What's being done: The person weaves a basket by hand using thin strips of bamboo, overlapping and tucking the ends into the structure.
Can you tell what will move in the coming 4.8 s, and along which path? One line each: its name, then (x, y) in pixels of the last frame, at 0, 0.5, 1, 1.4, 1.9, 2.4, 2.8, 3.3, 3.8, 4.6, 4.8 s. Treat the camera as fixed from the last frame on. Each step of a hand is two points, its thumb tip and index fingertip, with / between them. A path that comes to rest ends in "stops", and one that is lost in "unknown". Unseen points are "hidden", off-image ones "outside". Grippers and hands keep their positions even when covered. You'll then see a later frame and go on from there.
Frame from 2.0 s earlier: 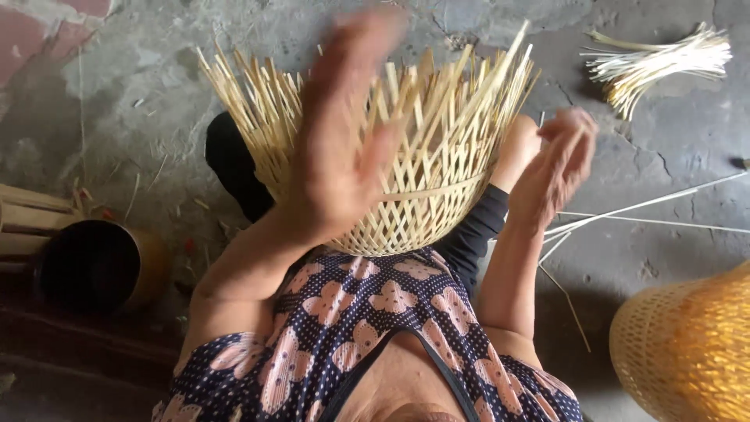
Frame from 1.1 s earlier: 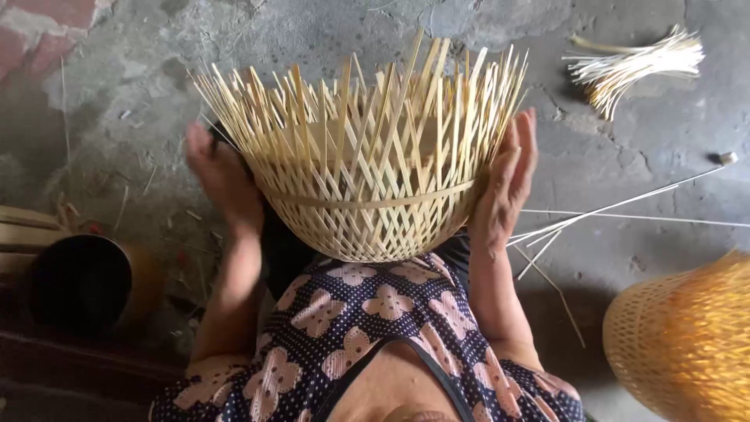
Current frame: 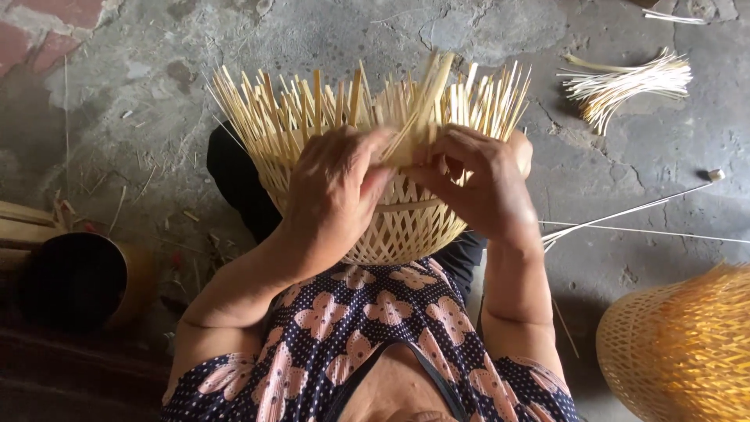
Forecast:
unfinished pale woven bamboo basket: (373, 164) (369, 164) (392, 159) (375, 164) (378, 160) (379, 164) (382, 156) (361, 171) (380, 158) (372, 168) (370, 161)
left hand: (392, 162)/(386, 131) (402, 166)/(384, 158) (412, 167)/(411, 169) (412, 163)/(409, 129) (418, 165)/(426, 151) (435, 168)/(445, 161) (439, 171)/(440, 153) (429, 177)/(433, 132) (218, 132)/(204, 105) (235, 140)/(218, 122) (354, 157)/(345, 131)
right hand: (410, 166)/(418, 158) (423, 170)/(424, 162) (424, 153)/(432, 156) (459, 174)/(464, 165) (442, 162)/(448, 163) (474, 159)/(477, 135) (463, 231)/(472, 200) (507, 183)/(508, 163) (528, 136)/(508, 111) (537, 142)/(539, 124) (524, 148)/(533, 139)

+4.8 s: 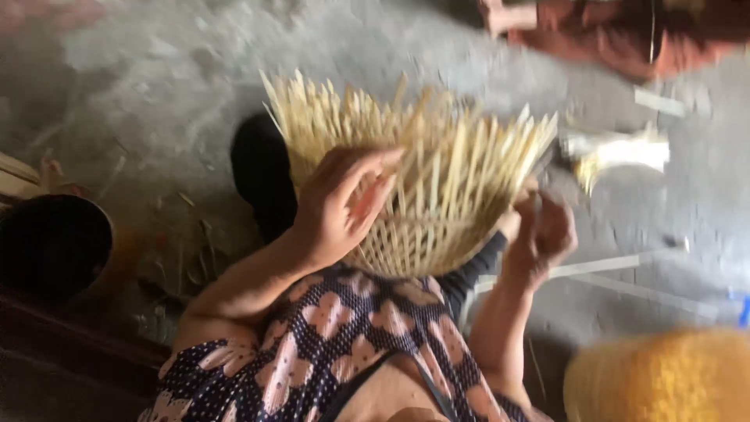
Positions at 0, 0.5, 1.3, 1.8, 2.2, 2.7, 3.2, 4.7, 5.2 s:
unfinished pale woven bamboo basket: (404, 178) (416, 192) (404, 190) (408, 189) (406, 191) (409, 187) (408, 189) (412, 188) (405, 187)
left hand: (389, 172)/(391, 147) (423, 189)/(420, 131) (422, 196)/(433, 163) (434, 200)/(446, 168) (435, 202)/(435, 201) (439, 194)/(442, 201) (448, 202)/(455, 197) (458, 207)/(469, 179) (451, 203)/(461, 176)
right hand: (526, 199)/(535, 193) (451, 198)/(468, 164) (444, 206)/(451, 203) (464, 216)/(469, 211) (459, 197)/(461, 202) (479, 186)/(489, 176) (453, 202)/(465, 203) (457, 310)/(457, 252) (450, 306)/(445, 248)

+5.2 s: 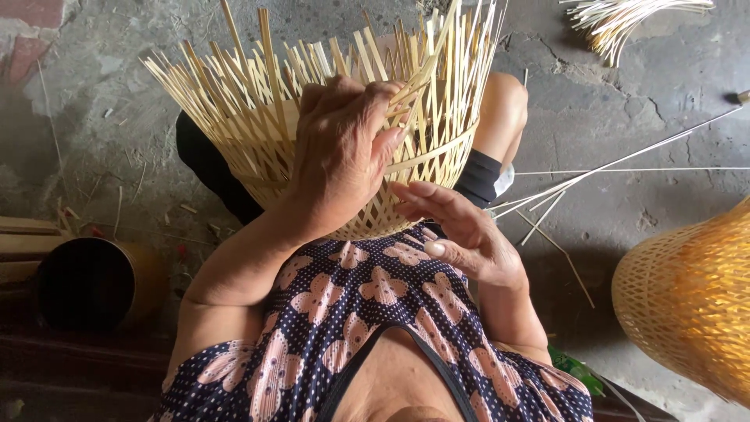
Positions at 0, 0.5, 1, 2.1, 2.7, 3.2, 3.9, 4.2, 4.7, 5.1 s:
unfinished pale woven bamboo basket: (340, 131) (342, 138) (352, 143) (313, 143) (313, 143) (324, 143) (337, 151) (346, 151) stops
left hand: (405, 129)/(398, 94) (254, 128)/(150, 95) (209, 156)/(200, 112) (310, 165)/(306, 162) (286, 298)/(303, 237) (360, 194)/(347, 157) (369, 144)/(355, 134) (382, 154)/(365, 132) (400, 143)/(386, 142) (390, 137)/(392, 128)
right hand: (433, 249)/(416, 184) (504, 93)/(509, 68) (517, 95)/(498, 45) unknown

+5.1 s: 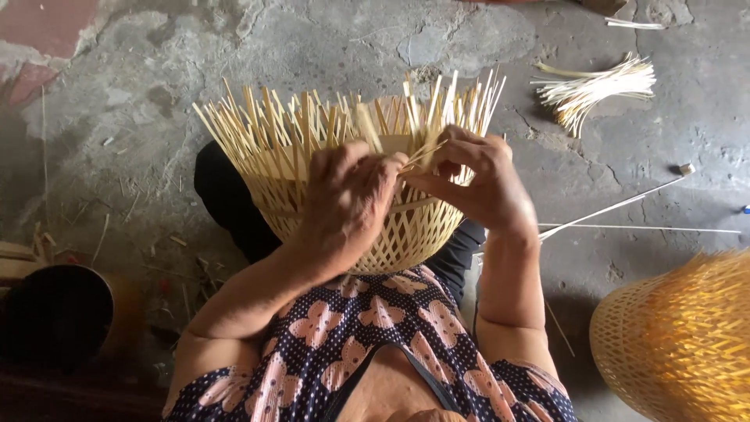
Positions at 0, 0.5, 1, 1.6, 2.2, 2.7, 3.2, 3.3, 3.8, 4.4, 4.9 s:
unfinished pale woven bamboo basket: (357, 176) (359, 175) (361, 179) (361, 182) (365, 183) (363, 181) (354, 179) (350, 184) (350, 179) (342, 179) (352, 178)
left hand: (395, 173)/(400, 164) (408, 180)/(414, 181) (413, 181)/(416, 154) (425, 183)/(430, 166) (255, 158)/(197, 126) (239, 172)/(214, 145) (363, 180)/(348, 140) (368, 179)/(341, 125) (367, 172)/(350, 121) (396, 172)/(379, 126) (391, 198)/(380, 194)
right hand: (414, 179)/(421, 173) (432, 158)/(434, 140) (445, 191)/(446, 182) (455, 186)/(459, 181) (494, 136)/(481, 139) (489, 154)/(493, 123) (423, 163)/(422, 143) (401, 172)/(407, 142) (393, 176)/(407, 177) (398, 186)/(406, 179) (395, 174)/(399, 163)

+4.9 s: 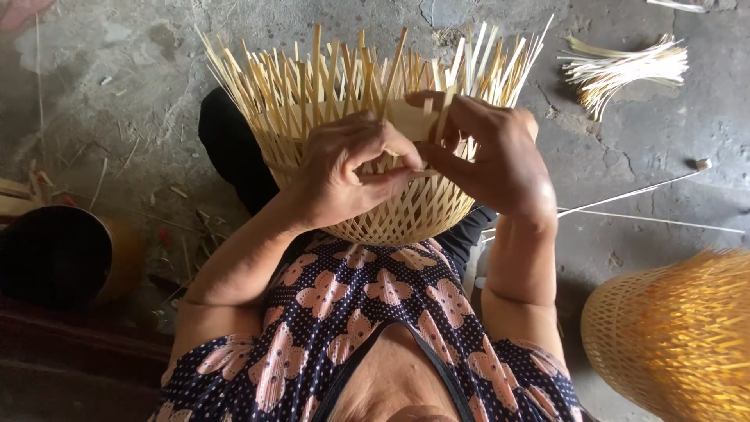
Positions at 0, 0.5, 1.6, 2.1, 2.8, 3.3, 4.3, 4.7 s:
left hand: (416, 167)/(406, 161) (410, 159)/(404, 151) (431, 153)/(421, 151) (437, 165)/(432, 153) (435, 155)/(445, 127) (432, 153)/(431, 116) (434, 162)/(435, 139) (438, 169)/(439, 152)
right hand: (422, 140)/(428, 129) (424, 142)/(432, 139) (452, 143)/(461, 123) (454, 146)/(458, 138) (467, 140)/(471, 123) (466, 151)/(478, 132) (456, 149)/(468, 129) (445, 142)/(455, 125)

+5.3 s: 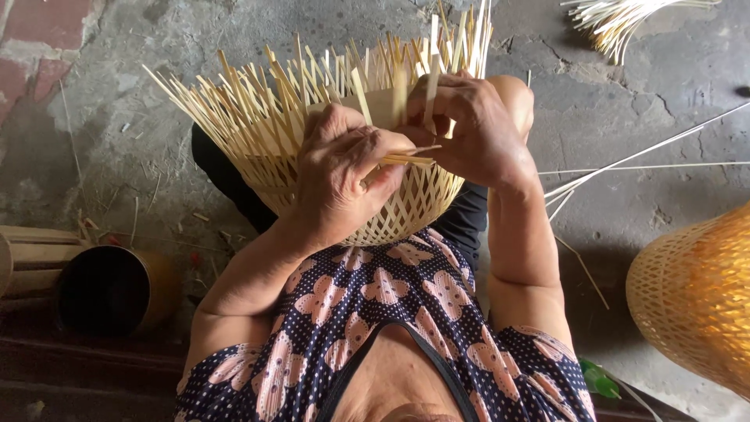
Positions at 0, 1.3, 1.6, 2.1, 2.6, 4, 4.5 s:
unfinished pale woven bamboo basket: (343, 143) (344, 148) (342, 143) (353, 138) (352, 141) (320, 123) (320, 123)
left hand: (408, 158)/(404, 149) (399, 168)/(382, 158) (401, 145)/(392, 118) (419, 133)/(418, 113) (413, 132)/(421, 116) (314, 173)/(306, 175) (354, 171)/(340, 186)
right hand: (398, 149)/(416, 130) (411, 152)/(413, 146) (428, 147)/(429, 141) (448, 125)/(448, 105) (454, 97)/(460, 51) (508, 84)/(506, 82) (499, 74)/(493, 73)

